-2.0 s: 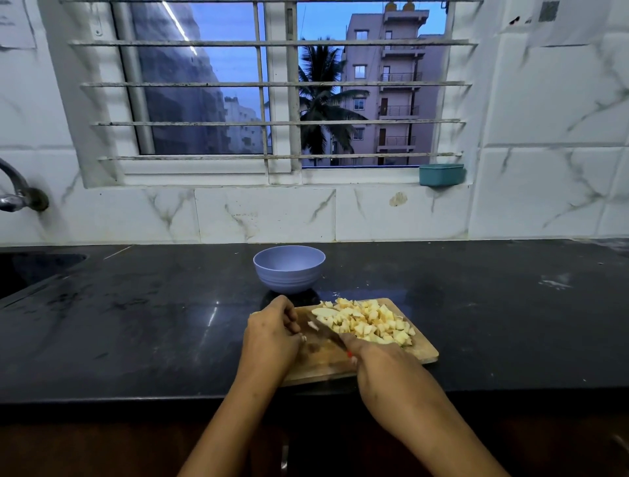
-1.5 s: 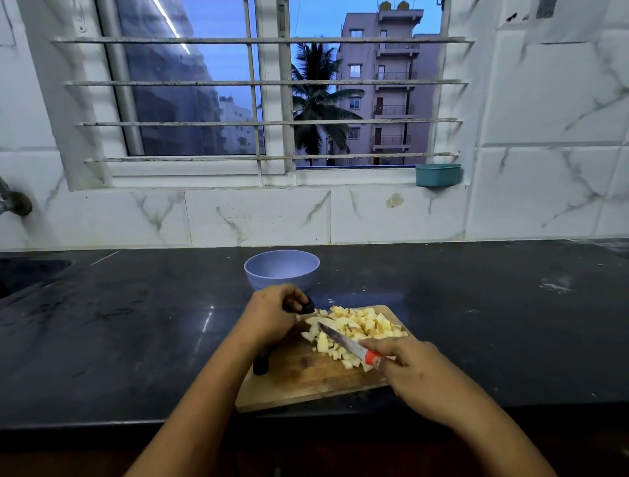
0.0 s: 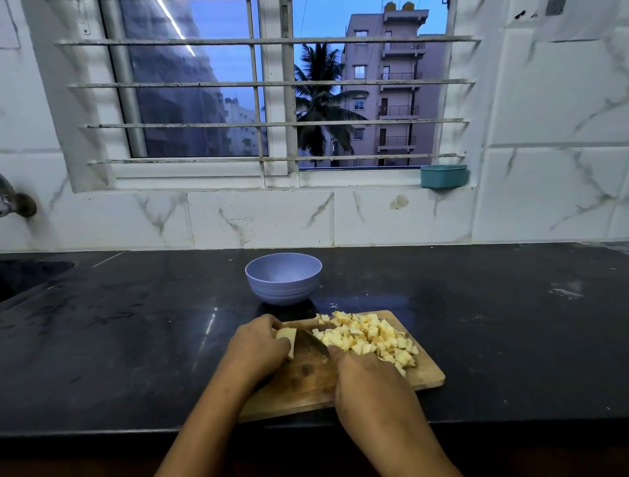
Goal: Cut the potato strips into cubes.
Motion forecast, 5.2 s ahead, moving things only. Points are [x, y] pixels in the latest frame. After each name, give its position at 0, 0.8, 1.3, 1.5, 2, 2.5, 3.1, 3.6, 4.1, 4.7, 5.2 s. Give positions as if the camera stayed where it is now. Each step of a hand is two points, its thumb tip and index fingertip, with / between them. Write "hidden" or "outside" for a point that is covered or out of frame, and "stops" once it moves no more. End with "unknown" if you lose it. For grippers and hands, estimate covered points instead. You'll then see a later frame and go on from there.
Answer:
red-handled knife: [322, 348] [324, 354] [336, 354] [319, 347] [302, 336] [321, 357] [350, 387] [335, 343] [323, 375] [302, 357] [316, 378]
pale potato slice: [286, 341] [298, 348] stops
left hand: [286, 335]/[286, 320] [305, 356]/[294, 332] [306, 350]/[294, 328] [304, 351]/[294, 343] [299, 354]/[299, 346] [298, 352]/[298, 351] [299, 352]/[291, 341] [292, 346]/[292, 326] [286, 343]/[295, 332] [294, 346]/[293, 337] [291, 347]/[292, 337]
right hand: [351, 361]/[327, 331] [340, 356]/[321, 327] [352, 352]/[327, 321] [332, 347]/[313, 322] [319, 347]/[311, 340] [320, 346]/[313, 342] [374, 397]/[355, 385] [354, 349]/[339, 340] [339, 379]/[320, 362] [320, 368]/[299, 341] [343, 410]/[310, 360]

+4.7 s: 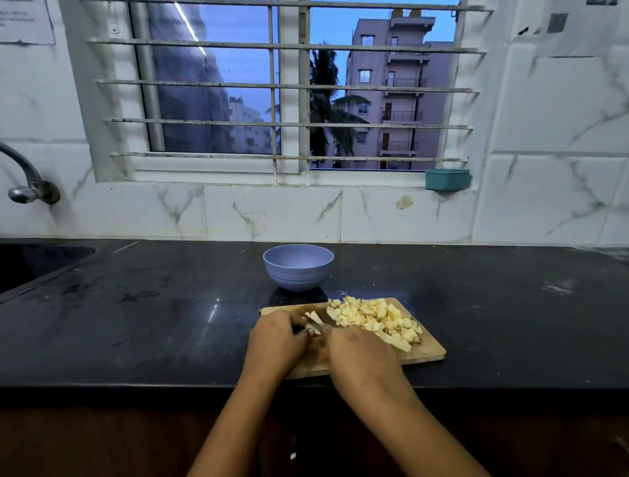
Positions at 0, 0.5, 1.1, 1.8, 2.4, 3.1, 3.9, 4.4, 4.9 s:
red-handled knife: [320, 329] [335, 345] [344, 316] [341, 313] [353, 341] [343, 337] [331, 345] [370, 324] [364, 311]
pale potato slice: [313, 323] [315, 324] [316, 325] [321, 314] [328, 336] [328, 334] [312, 337] hidden hidden
left hand: [311, 323]/[310, 316] [308, 324]/[308, 316] [329, 326]/[335, 310] [316, 311]/[311, 312] [325, 334]/[321, 334] [327, 328]/[320, 329] [312, 329]/[310, 332] [325, 320]/[327, 321] [306, 313]/[304, 305]
right hand: [338, 338]/[318, 316] [359, 372]/[329, 330] [350, 318]/[340, 295] [347, 315]/[339, 289] [364, 341]/[346, 310] [369, 352]/[344, 316] [363, 364]/[335, 318] [377, 325]/[361, 297] [368, 313]/[357, 300]

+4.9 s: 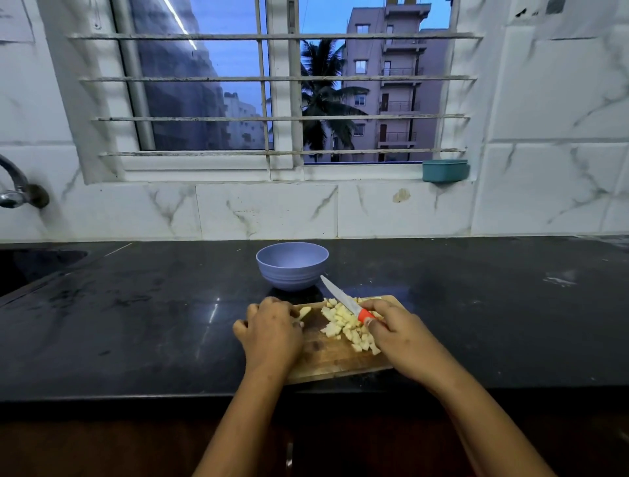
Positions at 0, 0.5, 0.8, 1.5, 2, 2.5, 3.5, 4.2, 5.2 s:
red-handled knife: [359, 312] [352, 336] [344, 308] [339, 332] [333, 340] [332, 347] [325, 347] [341, 330] [319, 332]
pale potato strip: [303, 314] [300, 314] [302, 313] [311, 325] [316, 330] [306, 335] [296, 338] [313, 325] [302, 330]
left hand: [300, 314]/[298, 306] [295, 312]/[283, 306] [286, 307]/[287, 311] [301, 321]/[295, 315] [308, 328]/[308, 329] [303, 330]/[302, 328] [295, 330]/[293, 330] [305, 314]/[298, 314] [292, 320]/[288, 309]
right hand: [364, 314]/[352, 300] [357, 336]/[352, 331] [350, 313]/[344, 304] [346, 333]/[338, 315] [356, 347]/[332, 320] [353, 354]/[327, 316] [339, 349]/[315, 316] [354, 336]/[336, 301] [344, 349]/[319, 306]

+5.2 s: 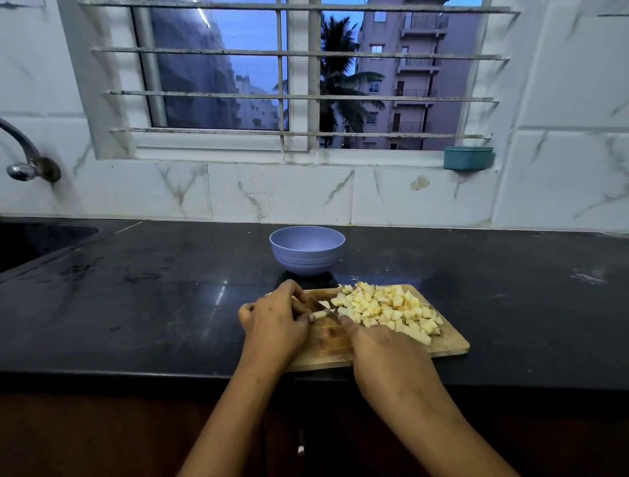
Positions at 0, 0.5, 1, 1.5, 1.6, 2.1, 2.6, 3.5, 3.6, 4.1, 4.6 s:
red-handled knife: [336, 318] [339, 326] [340, 317] [344, 315] [340, 323] [331, 330] [360, 326] [392, 310] [397, 309] [445, 297] [432, 253]
left hand: [308, 304]/[304, 292] [307, 306]/[306, 290] [304, 305]/[297, 291] [305, 303]/[291, 289] [304, 303]/[296, 287] [301, 303]/[293, 282] [301, 302]/[303, 283] [377, 313]/[394, 285] [382, 314]/[399, 288] [377, 317]/[369, 295] [332, 282]/[359, 270]
right hand: [362, 337]/[337, 291] [367, 338]/[341, 297] [371, 338]/[341, 290] [365, 324]/[340, 292] [360, 325]/[334, 294] [345, 338]/[324, 309] [365, 324]/[346, 313] [400, 326]/[381, 305] [407, 326]/[388, 307] [464, 318]/[448, 299] [432, 266]/[428, 276]

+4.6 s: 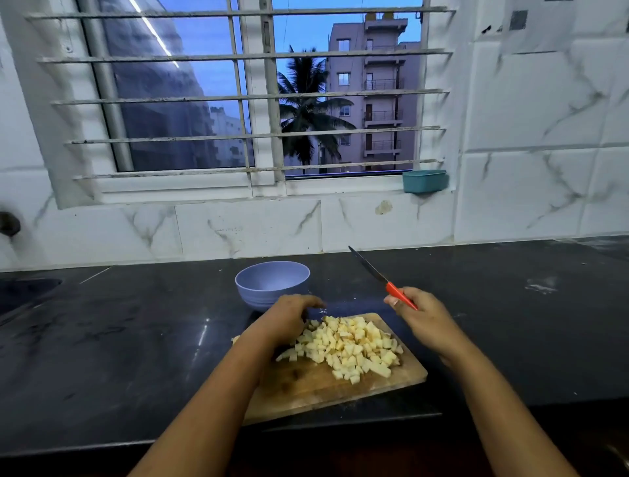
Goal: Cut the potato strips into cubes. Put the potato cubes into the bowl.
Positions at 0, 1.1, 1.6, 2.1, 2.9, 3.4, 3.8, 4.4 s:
red-handled knife: [387, 283] [379, 289] [389, 287] [371, 291] [409, 322] [412, 339] stops
left hand: [298, 320]/[323, 304] [293, 319]/[312, 320] [316, 303]/[332, 302] [333, 295]/[344, 311] [306, 297]/[320, 308] [265, 360]/[264, 360] [261, 369]/[264, 349] [265, 371]/[269, 347]
right hand: [388, 296]/[386, 306] [377, 300]/[373, 309] [387, 298]/[379, 307] [372, 304]/[368, 314] [413, 329]/[414, 311] [439, 348]/[428, 334] [434, 345]/[422, 338] [424, 343]/[415, 334]

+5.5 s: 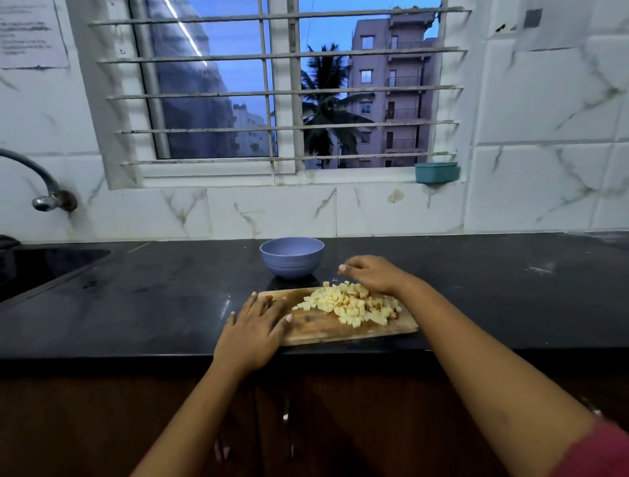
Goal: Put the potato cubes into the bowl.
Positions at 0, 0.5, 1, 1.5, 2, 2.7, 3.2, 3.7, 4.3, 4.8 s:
blue plastic bowl: [292, 257] [292, 257] [292, 257] [321, 254] [326, 254] stops
heap of potato cubes: [352, 303] [352, 303] [352, 303] [352, 303] [355, 303] [348, 301] [346, 288] [345, 271] [342, 253] [330, 228]
left hand: [287, 313]/[286, 294] [291, 299]/[285, 281] [285, 263]/[272, 240] [315, 258]/[308, 254] [334, 269]/[327, 266] [331, 262]/[341, 279] [323, 261]/[339, 267] [324, 258]/[345, 261] [324, 240]/[342, 242] [306, 211]/[332, 214]
right hand: [339, 265]/[339, 272] [312, 271]/[322, 287] [319, 252]/[318, 261] [349, 260]/[343, 261] [356, 267]/[351, 272] [345, 270]/[348, 285] [346, 259]/[340, 275] [354, 253]/[344, 259] [352, 232]/[339, 242] [333, 211]/[325, 219]

